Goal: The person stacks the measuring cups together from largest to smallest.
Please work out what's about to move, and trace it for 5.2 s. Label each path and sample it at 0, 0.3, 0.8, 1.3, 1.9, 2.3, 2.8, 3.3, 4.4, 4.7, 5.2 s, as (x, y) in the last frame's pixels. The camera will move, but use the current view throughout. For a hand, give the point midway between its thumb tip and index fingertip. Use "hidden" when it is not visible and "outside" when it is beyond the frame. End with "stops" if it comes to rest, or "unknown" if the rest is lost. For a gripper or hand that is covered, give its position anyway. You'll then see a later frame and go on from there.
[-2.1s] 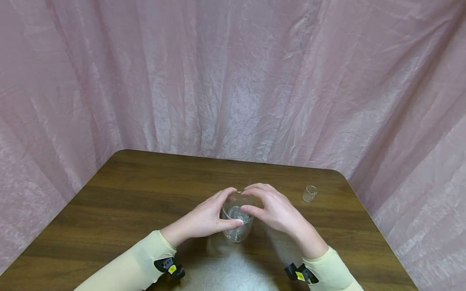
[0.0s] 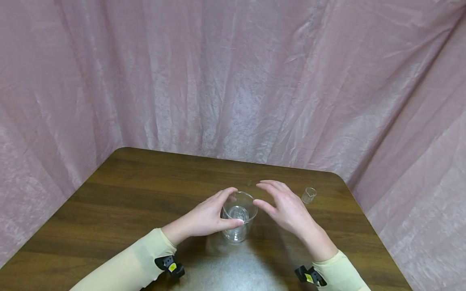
right hand: (253, 193) (254, 193) (259, 193) (262, 193) (266, 192) (268, 191) (273, 191) (278, 191) (286, 189) (289, 188) (295, 187)

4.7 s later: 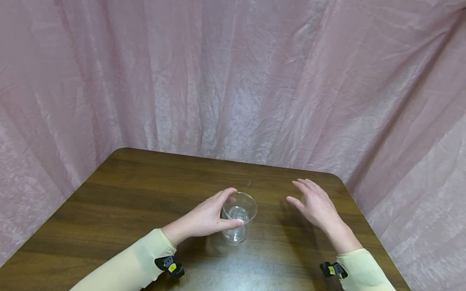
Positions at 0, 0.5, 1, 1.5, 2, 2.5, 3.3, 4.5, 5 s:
right hand: (288, 189) (294, 188) (300, 187) (303, 188) stops

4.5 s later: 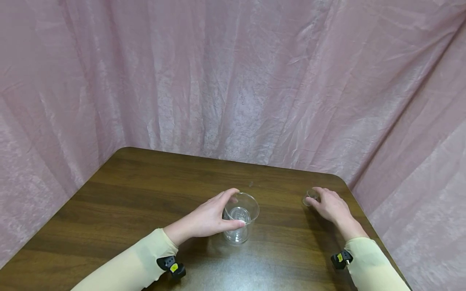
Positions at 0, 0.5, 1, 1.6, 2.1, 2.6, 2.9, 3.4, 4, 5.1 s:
small clear glass measuring cup: (310, 198) (310, 199) (310, 200) (309, 200) (307, 200) (303, 201) (302, 201) (300, 199) (295, 198) (291, 196)
right hand: (307, 193) (307, 194) (307, 195) (306, 197) (302, 196) (298, 197) (298, 197) (296, 195) (291, 196) (287, 193)

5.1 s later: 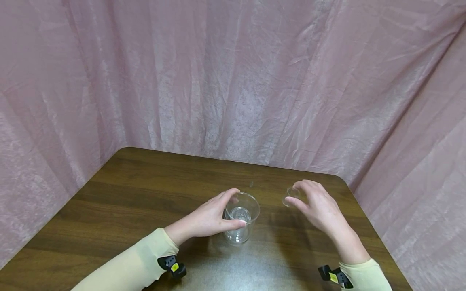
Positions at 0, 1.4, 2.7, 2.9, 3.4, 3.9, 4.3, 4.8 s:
small clear glass measuring cup: (291, 196) (276, 195) (266, 193) (265, 193) (261, 191) (255, 192) (252, 194) (248, 197)
right hand: (287, 193) (272, 193) (261, 191) (260, 191) (257, 190) (250, 191) (248, 193) (243, 195)

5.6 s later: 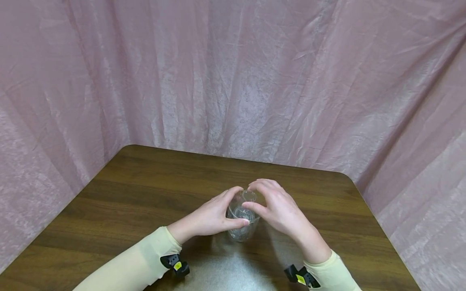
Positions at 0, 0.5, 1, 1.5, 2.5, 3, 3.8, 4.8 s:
right hand: (243, 198) (241, 201) (240, 204) (240, 205) (241, 205) (241, 205) (241, 206) (241, 212)

